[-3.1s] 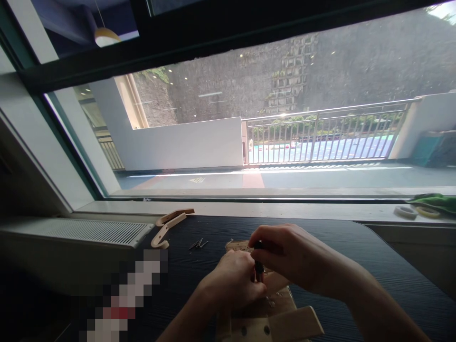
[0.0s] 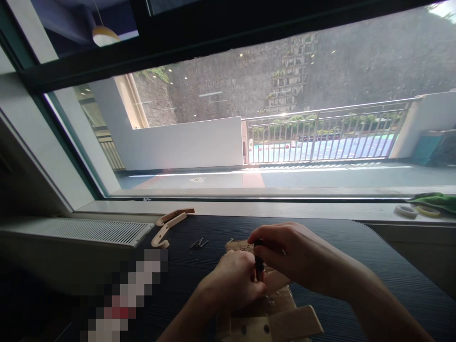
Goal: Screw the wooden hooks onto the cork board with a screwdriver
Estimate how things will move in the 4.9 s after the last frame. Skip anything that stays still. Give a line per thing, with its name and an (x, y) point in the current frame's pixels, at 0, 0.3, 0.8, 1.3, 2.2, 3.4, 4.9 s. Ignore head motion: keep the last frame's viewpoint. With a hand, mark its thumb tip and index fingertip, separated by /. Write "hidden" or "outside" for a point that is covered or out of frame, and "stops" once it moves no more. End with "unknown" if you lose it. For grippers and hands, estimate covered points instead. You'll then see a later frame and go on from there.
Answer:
right hand: (257, 250)/(253, 253) (253, 250)/(259, 252) (255, 255)/(255, 263) (257, 254)/(254, 258) (256, 251)/(257, 254) (260, 249)/(255, 252) (259, 248)/(261, 250)

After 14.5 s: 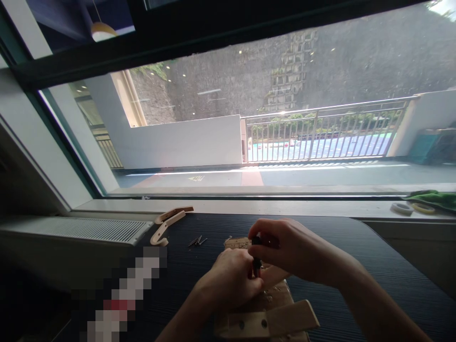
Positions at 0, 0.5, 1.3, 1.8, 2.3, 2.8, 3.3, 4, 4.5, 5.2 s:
right hand: (254, 248)/(253, 244) (253, 246)/(257, 250) (251, 247)/(255, 249) (253, 248)/(253, 249) (260, 242)/(251, 248) (255, 248)/(252, 247) (254, 250)/(253, 248) (253, 246)/(255, 245) (253, 242)/(254, 245) (255, 238)/(262, 246)

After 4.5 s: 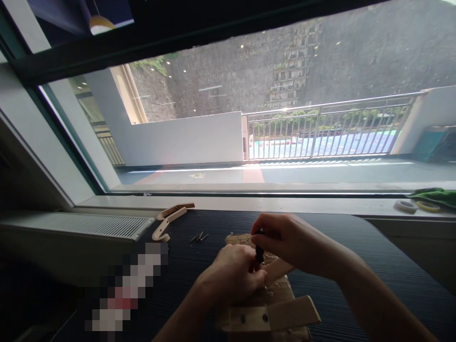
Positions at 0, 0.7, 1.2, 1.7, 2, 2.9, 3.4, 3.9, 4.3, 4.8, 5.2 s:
short black-handled screwdriver: (259, 253) (262, 252) (260, 253) (259, 254) (261, 253) (261, 256) (259, 262) (260, 266) (256, 269) (252, 273) (252, 269)
left hand: (266, 273)/(257, 281) (256, 272)/(261, 271) (252, 274)/(258, 273) (252, 273)/(258, 273) (253, 272)/(258, 274) (253, 272)/(258, 275) (248, 251)/(256, 268) (219, 258)/(235, 252) (229, 261)/(234, 279) (228, 256)/(230, 281) (228, 256)/(231, 280)
right hand: (254, 238)/(256, 241) (256, 235)/(263, 242) (257, 242)/(255, 242) (255, 244)/(253, 243) (256, 241)/(263, 245) (259, 242)/(261, 250) (264, 257)/(266, 265) (275, 265)/(269, 275) (264, 272)/(264, 283) (259, 273)/(254, 273) (258, 263)/(255, 272)

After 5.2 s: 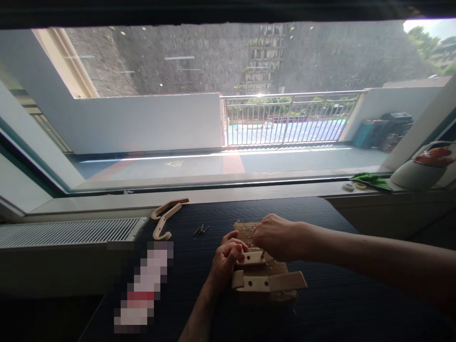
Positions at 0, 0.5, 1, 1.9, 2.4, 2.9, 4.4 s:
left hand: (241, 245)/(244, 261) (237, 261)/(243, 247) (244, 267)/(248, 252) stops

